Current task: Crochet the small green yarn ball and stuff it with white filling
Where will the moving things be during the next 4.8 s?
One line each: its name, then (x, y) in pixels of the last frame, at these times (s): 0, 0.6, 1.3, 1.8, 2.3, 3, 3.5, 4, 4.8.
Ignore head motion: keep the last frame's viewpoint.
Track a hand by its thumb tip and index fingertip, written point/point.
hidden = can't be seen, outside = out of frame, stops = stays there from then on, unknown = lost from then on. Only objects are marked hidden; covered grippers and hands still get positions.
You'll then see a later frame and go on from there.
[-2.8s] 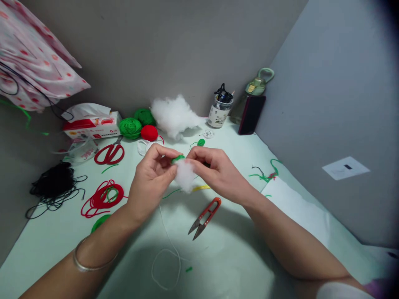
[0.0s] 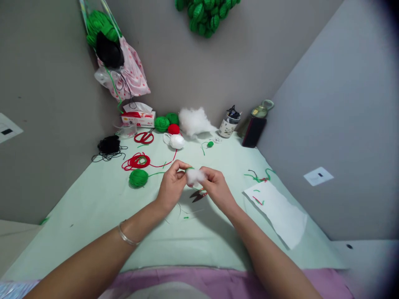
small green crocheted piece: (190, 169) (195, 171) (196, 170) (190, 172) (190, 171) (193, 170) (173, 157) (184, 166) (183, 165)
small tuft of white filling: (195, 177) (195, 181) (193, 178) (184, 175) (189, 181) (191, 179) (172, 167) (180, 173) (181, 174)
yellow crochet hook: (204, 171) (204, 171) (204, 171) (204, 171) (204, 171) (204, 171) (204, 171) (205, 170) (199, 185)
left hand: (195, 173)/(190, 170) (199, 176)/(195, 171) (194, 169)/(194, 171) (191, 172)/(185, 169) (193, 174)/(190, 178) (195, 175)/(194, 170) (177, 160)/(171, 156) (187, 169)/(183, 163) (185, 169)/(181, 162)
right hand: (196, 178)/(196, 184) (199, 179)/(205, 186) (196, 179)/(199, 185) (191, 179)/(194, 187) (192, 173)/(195, 184) (194, 176)/(199, 183) (204, 167)/(198, 166) (208, 174)/(203, 172) (193, 179)/(187, 183)

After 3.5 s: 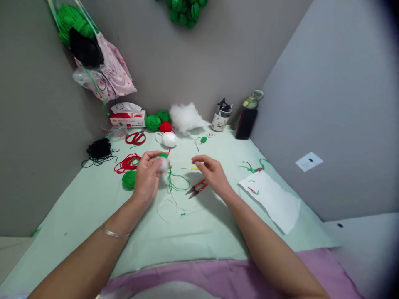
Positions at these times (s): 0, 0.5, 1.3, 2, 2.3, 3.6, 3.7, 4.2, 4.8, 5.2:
small green crocheted piece: (163, 155) (175, 163) (174, 162) (176, 165) (172, 164) (186, 167) (186, 168) (181, 169) (186, 168) (181, 168)
small tuft of white filling: (163, 165) (172, 171) (173, 172) (172, 172) (172, 173) (186, 178) (187, 178) (180, 183) (183, 180) (179, 180)
yellow crochet hook: (195, 169) (197, 166) (187, 181) (178, 179) (171, 180) (203, 174) (204, 174) (198, 183) (203, 177) (199, 180)
left hand: (167, 158)/(161, 154) (178, 166)/(174, 160) (177, 166)/(173, 160) (175, 166)/(175, 163) (172, 165)/(174, 162) (186, 172)/(187, 166) (189, 172)/(188, 166) (181, 170)/(179, 170) (189, 171)/(182, 169) (182, 166)/(175, 171)
right hand: (196, 163)/(190, 163) (202, 169)/(196, 168) (185, 176)/(180, 180) (179, 180)/(177, 184) (178, 180)/(173, 185) (188, 174)/(194, 179) (189, 174)/(195, 178) (183, 181)/(186, 188) (189, 175)/(193, 180) (185, 173)/(188, 184)

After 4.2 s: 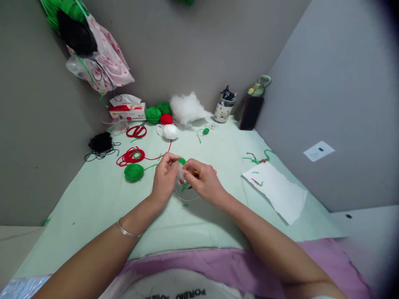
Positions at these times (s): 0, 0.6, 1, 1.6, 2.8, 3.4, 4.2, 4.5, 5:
yellow crochet hook: (196, 173) (201, 166) (197, 169) (206, 168) (198, 168) (201, 169) (196, 173) (194, 174) (199, 168)
left hand: (182, 162)/(179, 162) (189, 162)/(182, 161) (182, 158)/(175, 163) (181, 163)/(175, 166) (186, 164)/(177, 162) (186, 162)/(178, 163) (190, 165)/(181, 164) (183, 166)/(176, 164) (183, 163)/(178, 166)
right hand: (183, 173)/(187, 179) (190, 166)/(194, 171) (186, 165)/(189, 175) (198, 147)/(193, 158) (183, 167)/(191, 174) (187, 167)/(192, 174) (189, 166)/(197, 173) (187, 176)/(191, 178) (185, 166)/(193, 169)

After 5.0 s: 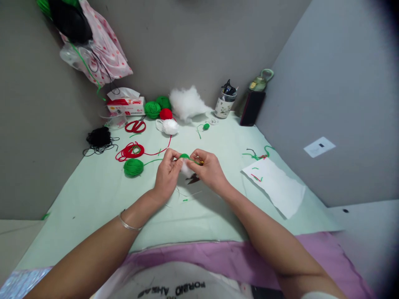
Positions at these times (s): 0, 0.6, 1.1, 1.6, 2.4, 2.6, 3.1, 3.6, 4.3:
left hand: (184, 158)/(179, 161) (187, 160)/(180, 162) (190, 160)/(182, 158) (186, 160)/(180, 157) (189, 161)/(189, 151) (188, 161)/(188, 153) (188, 160)/(178, 157) (190, 158)/(183, 156) (189, 159)/(182, 156)

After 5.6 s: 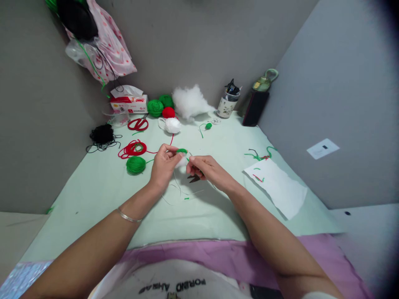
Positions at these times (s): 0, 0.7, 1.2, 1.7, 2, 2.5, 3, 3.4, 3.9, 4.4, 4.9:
yellow crochet hook: (199, 170) (203, 171) (200, 173) (202, 175) (202, 174) (204, 176) (206, 177) (205, 174) (205, 172) (201, 176) (205, 174)
left hand: (186, 153)/(177, 151) (188, 156)/(180, 153) (189, 157)/(181, 154) (188, 157)/(181, 154) (189, 157)/(182, 156) (187, 158)/(184, 159) (186, 153)/(186, 152) (184, 152)/(182, 153) stops
right hand: (188, 156)/(189, 174) (192, 159)/(193, 167) (187, 161)/(185, 175) (190, 162)/(191, 169) (189, 160)/(189, 168) (188, 164)/(189, 175) (187, 165)/(186, 178) (188, 160)/(188, 170) stops

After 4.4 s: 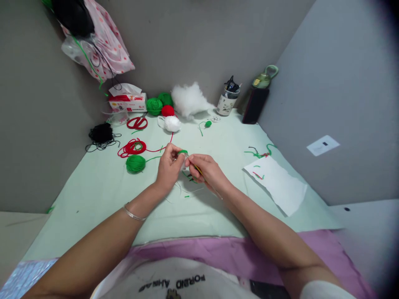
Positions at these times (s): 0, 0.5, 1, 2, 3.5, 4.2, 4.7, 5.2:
small green crocheted piece: (183, 152) (184, 152) (174, 146) (185, 153) (185, 152) (190, 154) stops
small tuft of white filling: (184, 164) (182, 162) (175, 156) (183, 163) (185, 162) (188, 164) (190, 165) (189, 167)
yellow crochet hook: (201, 174) (205, 172) (211, 160) hidden (204, 157) (204, 160) hidden hidden
left hand: (187, 154)/(182, 155) (186, 153)/(181, 153) (175, 146)/(171, 147) (185, 154)/(182, 154) (185, 154)/(181, 156) (190, 156)/(186, 158) (193, 157)/(190, 158) (197, 160)/(187, 156)
right hand: (188, 158)/(188, 166) (187, 159)/(188, 171) (202, 145)/(203, 156) (187, 158)/(192, 166) (190, 159)/(191, 162) (191, 159)/(199, 164) (194, 160)/(201, 166) (196, 158)/(203, 165)

